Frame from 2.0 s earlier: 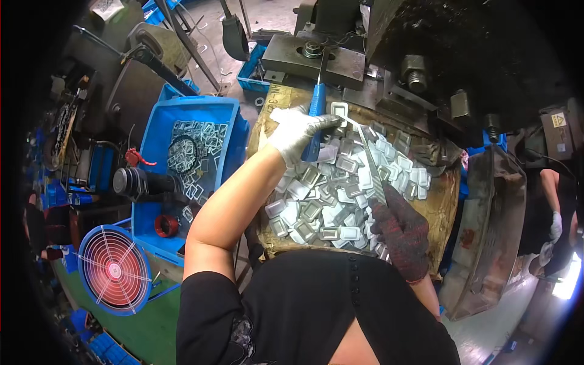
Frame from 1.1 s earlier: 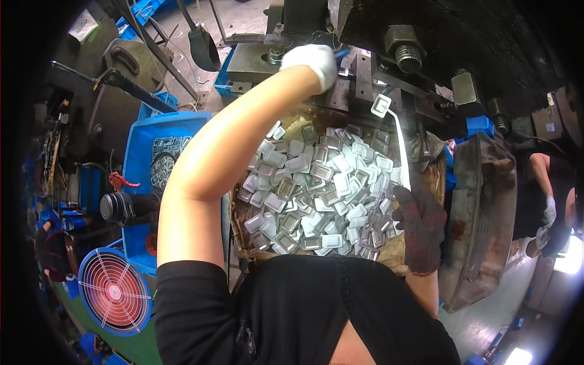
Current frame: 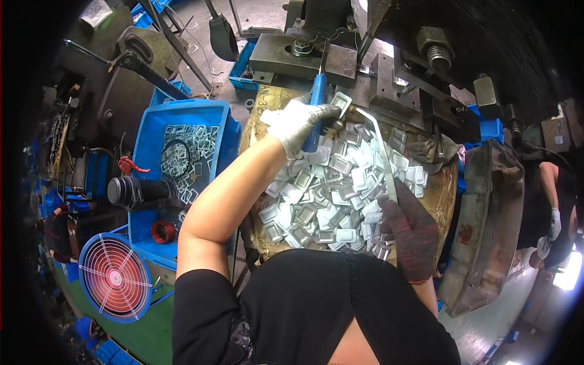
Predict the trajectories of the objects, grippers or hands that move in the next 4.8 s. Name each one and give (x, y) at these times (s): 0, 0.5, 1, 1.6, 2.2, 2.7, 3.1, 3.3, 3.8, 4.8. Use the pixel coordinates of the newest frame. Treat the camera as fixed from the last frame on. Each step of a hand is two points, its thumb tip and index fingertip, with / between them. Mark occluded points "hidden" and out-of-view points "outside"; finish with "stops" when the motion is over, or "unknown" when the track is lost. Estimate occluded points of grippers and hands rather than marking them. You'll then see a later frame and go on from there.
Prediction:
blue-handled flat tool: (319, 87) (313, 85) (353, 82) (346, 106) (324, 93) (321, 90) (308, 102) (315, 84) (322, 80) (351, 104)
long bent metal tweezers: (383, 153) (371, 163) (406, 157) (415, 123) (426, 143) (372, 163) (382, 161) (378, 162) (378, 164) (418, 123)
rectangular stamped metal piece: (340, 104) (329, 115) (387, 113) hidden hidden hidden hidden hidden hidden hidden
rectangular stamped metal piece: hidden hidden hidden hidden hidden (341, 113) (354, 112) (349, 114) (329, 114) hidden
left hand: (339, 109)/(334, 106) (328, 112)/(325, 100) (336, 99)/(325, 93) (339, 126)/(324, 112) (328, 114)/(321, 105) (341, 118)/(333, 117) (315, 130)/(309, 128) (330, 112)/(317, 105) (330, 113)/(330, 100) (341, 122)/(337, 107)
right hand: (391, 205)/(397, 186) (381, 212)/(387, 188) (404, 200)/(411, 179) (409, 153)/(415, 141) (420, 185)/(427, 168) (380, 212)/(384, 190) (385, 210)/(391, 188) (385, 213)/(388, 189) (387, 214)/(390, 191) (412, 154)/(418, 139)

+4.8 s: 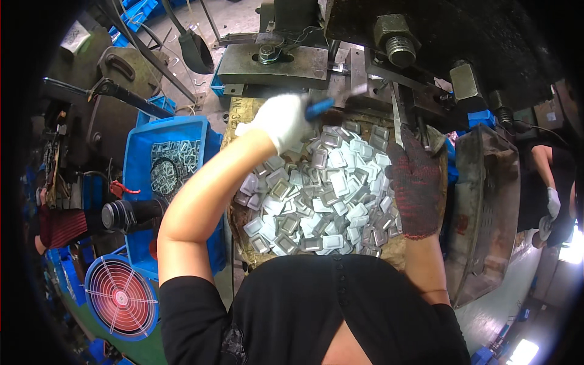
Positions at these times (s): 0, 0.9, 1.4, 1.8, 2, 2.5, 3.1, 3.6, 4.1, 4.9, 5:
blue-handled flat tool: (326, 105) (293, 102) (338, 80) (324, 78) (311, 127) (291, 105) (287, 106) (305, 94) (344, 58) (265, 110) (186, 90)
long bent metal tweezers: (397, 117) (349, 165) (402, 151) (405, 122) (396, 116) (413, 145) (349, 171) (357, 172) (411, 128) (417, 129) (411, 138)
rectangular stamped metal piece: hidden (313, 117) (381, 106) hidden hidden hidden hidden hidden hidden hidden hidden
rectangular stamped metal piece: hidden hidden hidden hidden hidden hidden (313, 124) (321, 130) (390, 90) hidden hidden
left hand: (316, 125)/(311, 109) (314, 122)/(315, 124) (315, 94)/(309, 91) (315, 100)/(301, 91) (294, 148)/(290, 130) (293, 125)/(282, 112) (309, 128)/(305, 131) (318, 126)/(314, 116) (322, 75)/(318, 75) (263, 142)/(260, 118) (203, 107)/(192, 89)
right hand: (394, 150)/(399, 133) (361, 213)/(365, 188) (402, 194)/(408, 175) (404, 157)/(407, 141) (394, 151)/(398, 135) (410, 191)/(417, 171) (364, 221)/(366, 198) (368, 217)/(372, 193) (406, 167)/(415, 148) (411, 168)/(421, 146) (407, 183)/(416, 162)

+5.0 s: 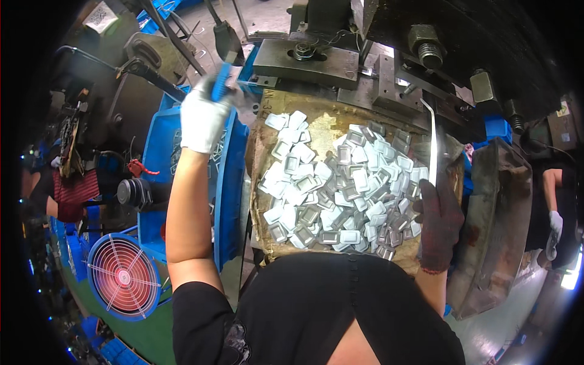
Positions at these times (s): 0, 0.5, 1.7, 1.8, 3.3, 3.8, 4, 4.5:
blue-handled flat tool: (224, 75) (294, 118) (343, 115) (344, 128) (332, 122) (332, 158) (342, 149) (336, 142)
long bent metal tweezers: (433, 144) (400, 165) (369, 191) (360, 191) (429, 148) (416, 162) (417, 166) (406, 165)
left hand: (239, 92)/(229, 75) (274, 127)/(281, 113) (336, 137)/(343, 115) (327, 143)/(341, 117) (311, 129)/(310, 120) (305, 144)/(327, 139) (312, 144)/(328, 134) (313, 145)/(321, 138)
right hand: (427, 186)/(437, 167) (402, 210)/(409, 189) (381, 227)/(383, 204) (378, 231)/(377, 209) (423, 190)/(432, 172) (413, 206)/(419, 189) (413, 210)/(419, 191) (403, 209)/(409, 191)

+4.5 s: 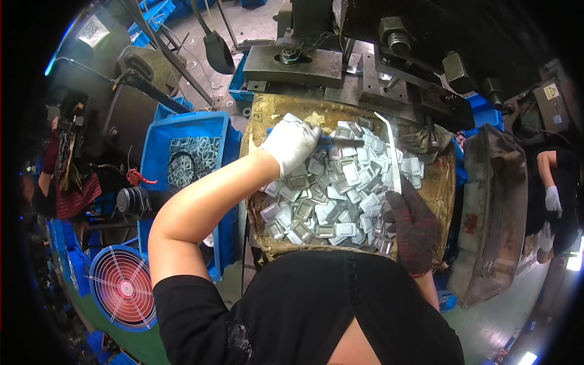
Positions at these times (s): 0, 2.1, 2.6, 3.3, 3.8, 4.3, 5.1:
blue-handled flat tool: (326, 140) (336, 126) (304, 95) (318, 96) (360, 72) (301, 118) (287, 104)
long bent metal tweezers: (394, 155) (422, 117) (372, 157) (371, 158) (418, 127) (409, 115) (410, 144)
rectangular stamped metal piece: hidden hidden (325, 112) (338, 111) (399, 88) hidden hidden
left hand: (303, 145)/(311, 138) (318, 135)/(318, 124) (325, 113)/(318, 119) (337, 112)/(335, 116) (337, 82)/(331, 82) (288, 128)/(286, 110) (286, 126)/(274, 115)
right hand: (395, 198)/(400, 181) (417, 144)/(420, 127) (385, 199)/(388, 180) (381, 200)/(383, 180) (418, 167)/(424, 149) (407, 144)/(410, 130) (409, 187)/(415, 168)

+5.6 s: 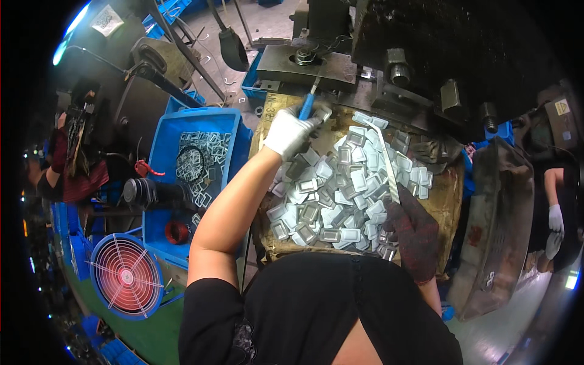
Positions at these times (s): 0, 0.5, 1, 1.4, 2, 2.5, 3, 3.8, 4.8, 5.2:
blue-handled flat tool: (308, 102) (344, 102) (374, 76) (337, 132) (324, 101) (320, 101) (337, 101) (324, 119) (313, 93) (328, 99)
long bent metal tweezers: (388, 164) (390, 162) (429, 131) (418, 120) (386, 162) (379, 162) (387, 162) (417, 122) (380, 162) (371, 168)
rectangular stamped metal piece: (322, 114) (365, 117) (411, 94) hidden hidden hidden hidden hidden hidden hidden
rectangular stamped metal piece: hidden hidden hidden hidden (344, 118) (341, 115) (360, 116) hidden hidden hidden
rectangular stamped metal piece: hidden hidden hidden hidden hidden hidden hidden hidden (331, 111) (336, 123)
left hand: (320, 119)/(315, 118) (360, 117)/(358, 123) (352, 82)/(348, 81) (328, 147)/(316, 131) (343, 121)/(339, 123) (342, 118)/(342, 122) (354, 111)/(355, 117) (316, 129)/(307, 114) (331, 112)/(330, 114) (337, 128)/(334, 114)
right hand: (392, 209)/(396, 191) (394, 209)/(399, 189) (427, 169)/(432, 155) (416, 150)/(419, 135) (395, 207)/(400, 188) (388, 208)/(393, 188) (394, 205)/(398, 188) (413, 151)/(418, 138) (390, 208)/(393, 188) (384, 211)/(387, 191)

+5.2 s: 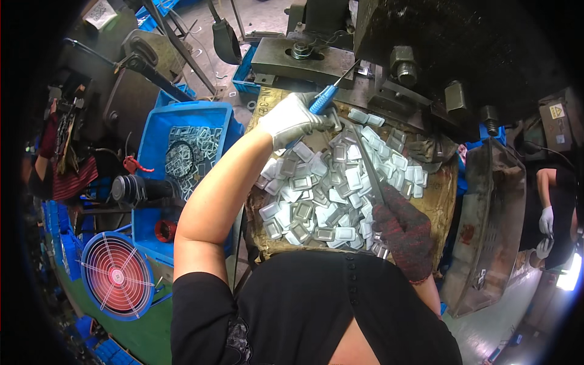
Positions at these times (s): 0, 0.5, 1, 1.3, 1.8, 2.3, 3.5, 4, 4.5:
blue-handled flat tool: (327, 95) (358, 77) (324, 83) (305, 127) (318, 91) (317, 98) (300, 122) (316, 97) (312, 93)
long bent metal tweezers: (369, 166) (418, 154) (414, 121) (426, 126) (377, 161) (390, 157) (424, 125) (377, 168) (375, 166)
rectangular stamped metal piece: (334, 120) (403, 111) hidden hidden hidden hidden hidden hidden hidden
rectangular stamped metal piece: hidden hidden hidden hidden (338, 110) (364, 110) hidden hidden hidden
left hand: (334, 125)/(332, 110) (342, 90)/(333, 88) (322, 100)/(307, 92) (301, 138)/(290, 126) (338, 114)/(331, 120) (334, 116)/(325, 119) (295, 136)/(285, 128) (336, 124)/(330, 123) (334, 119)/(330, 120)
right hand: (381, 210)/(384, 190) (415, 195)/(419, 180) (411, 151)/(415, 138) (418, 159)/(426, 144) (386, 206)/(388, 187) (394, 203)/(400, 184) (417, 154)/(425, 138) (386, 212)/(388, 190) (384, 214)/(387, 191)

